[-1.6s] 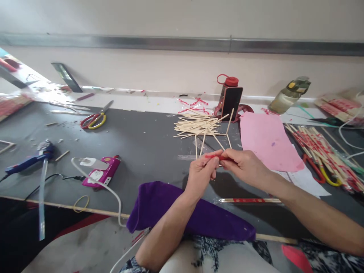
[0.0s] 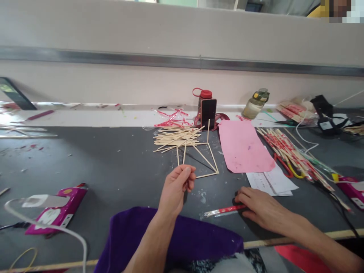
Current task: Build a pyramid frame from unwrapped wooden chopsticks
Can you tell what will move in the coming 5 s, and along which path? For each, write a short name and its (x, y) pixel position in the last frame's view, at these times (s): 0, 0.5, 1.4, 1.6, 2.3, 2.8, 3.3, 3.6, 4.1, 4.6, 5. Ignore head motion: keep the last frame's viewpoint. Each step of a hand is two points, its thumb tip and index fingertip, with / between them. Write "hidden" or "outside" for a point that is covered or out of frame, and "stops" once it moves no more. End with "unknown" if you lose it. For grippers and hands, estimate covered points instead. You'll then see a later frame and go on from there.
wooden chopsticks: (230, 209) (217, 178) (195, 172) (193, 171) (188, 172) (187, 173) (162, 172) (163, 180) (174, 186) (175, 191) (170, 190)
red and clear chopstick wrapper: (227, 210) (219, 179) (204, 174) (203, 175) (206, 177) (207, 177) (225, 190) (227, 207) (227, 204) stops
left hand: (191, 167)/(194, 171) (182, 165)/(186, 161) (194, 171)/(201, 174) (195, 171)/(200, 170) (172, 163)/(179, 160) (176, 164)/(182, 158) (135, 161)/(148, 166) (137, 161)/(148, 167) (156, 159)/(165, 167) (168, 160)/(177, 166) (174, 164)/(181, 162)
right hand: (246, 211)/(239, 206) (229, 189)/(226, 188) (200, 181)/(205, 192) (198, 177)/(201, 187) (213, 183)/(219, 193) (213, 183)/(217, 193) (231, 195)/(228, 202) (242, 202)/(233, 197) unknown

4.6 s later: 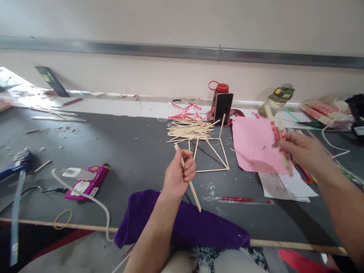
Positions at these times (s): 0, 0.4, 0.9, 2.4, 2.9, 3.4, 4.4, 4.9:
wooden chopsticks: (188, 178) (183, 176) (191, 180) (186, 179) (189, 178) (184, 177) (186, 176) (175, 165)
bunch of red-printed chopstick packets: hidden (213, 176) (209, 167) hidden (208, 171) (204, 172) (214, 178) (230, 195)
left hand: (183, 148)/(190, 155) (189, 153)/(194, 153) (203, 160)/(205, 168) (195, 159)/(202, 158) (202, 162)/(207, 163) (193, 158)/(199, 157) (188, 152)/(195, 154) (157, 146)/(165, 157)

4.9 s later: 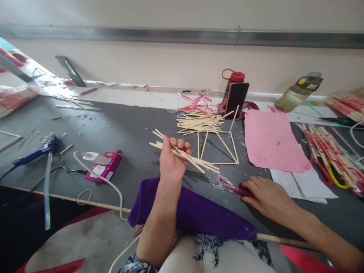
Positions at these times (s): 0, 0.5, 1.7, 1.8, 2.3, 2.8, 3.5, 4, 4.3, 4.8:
wooden chopsticks: (184, 155) (190, 159) (194, 163) (193, 162) (182, 156) (179, 156) (202, 153) (199, 158) (197, 156) (195, 156)
red and clear chopstick wrapper: (241, 192) (263, 159) hidden hidden hidden hidden hidden hidden hidden hidden
bunch of red-printed chopstick packets: (237, 189) (265, 160) hidden hidden hidden hidden hidden hidden hidden hidden
left hand: (167, 135)/(174, 146) (175, 137)/(183, 145) (186, 141)/(192, 144) (182, 140)/(188, 142) (168, 140)/(175, 141) (183, 149)/(194, 155) (204, 153)/(208, 150) (180, 141)/(184, 142) (183, 143)/(189, 145) (191, 147)/(197, 148)
right hand: (245, 194)/(247, 192) (273, 168)/(270, 168) (183, 83)/(189, 82) (181, 98)/(187, 101) (219, 154)/(210, 152) (203, 170)/(202, 178) (226, 169)/(223, 177) (232, 156)/(219, 159) (232, 150)/(218, 149) (215, 169)/(218, 176)

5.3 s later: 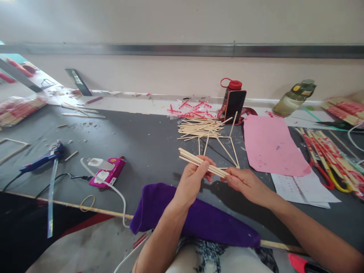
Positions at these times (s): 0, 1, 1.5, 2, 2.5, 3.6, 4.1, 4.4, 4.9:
wooden chopsticks: (205, 165) (201, 162) (205, 161) (203, 157) (203, 158) (187, 119) (195, 122) hidden hidden
left hand: (210, 162)/(214, 165) (208, 162)/(211, 162) (195, 153)/(196, 154) (192, 148)/(193, 149) (204, 154)/(207, 153) (187, 115)/(185, 116) (195, 117)/(194, 119) (198, 123)/(197, 125) (199, 152)/(202, 152)
right hand: (226, 177)/(225, 185) (226, 173)/(225, 180) (232, 170)/(228, 180) (232, 167)/(223, 165) (232, 168)/(228, 178) (241, 158)/(238, 157) (240, 158)/(237, 158) (242, 153)/(238, 153) (231, 139)/(231, 137)

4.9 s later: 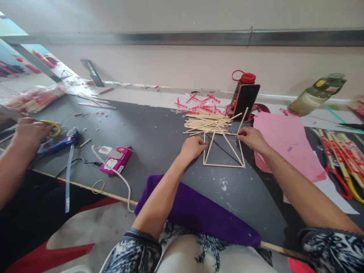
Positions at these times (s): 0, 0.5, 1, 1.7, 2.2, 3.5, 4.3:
wooden chopstick pyramid frame: (222, 148) (223, 155) (223, 163) (223, 163) (222, 163) (222, 163) (224, 160)
right hand: (238, 136)/(238, 135) (239, 146)/(239, 144) (238, 150)/(238, 148) (238, 149)/(238, 148) (239, 147)/(239, 148) (235, 169)/(235, 169) (239, 166)/(238, 165)

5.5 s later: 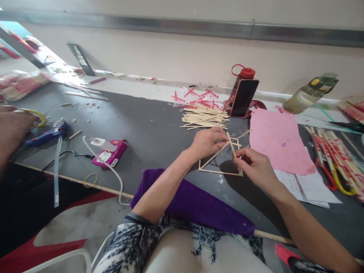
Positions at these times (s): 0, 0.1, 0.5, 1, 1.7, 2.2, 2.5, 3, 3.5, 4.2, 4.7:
left hand: (226, 143)/(230, 141) (225, 140)/(228, 141) (225, 138)/(227, 137) (226, 140)/(231, 138) (229, 138)/(231, 139) (230, 137)/(232, 139) (230, 137)/(231, 139) (228, 138)/(230, 140) (228, 136)/(229, 138) (228, 129)/(229, 130) (227, 133)/(228, 134)
right hand: (235, 160)/(235, 159) (235, 159)/(235, 158) (234, 157)/(233, 157) (234, 156)/(233, 156) (233, 156)/(232, 156) (245, 154)/(242, 153) (235, 163)/(231, 165) (247, 157)/(243, 157) (239, 160)/(243, 165) (246, 157)/(246, 161) (243, 158)/(242, 162)

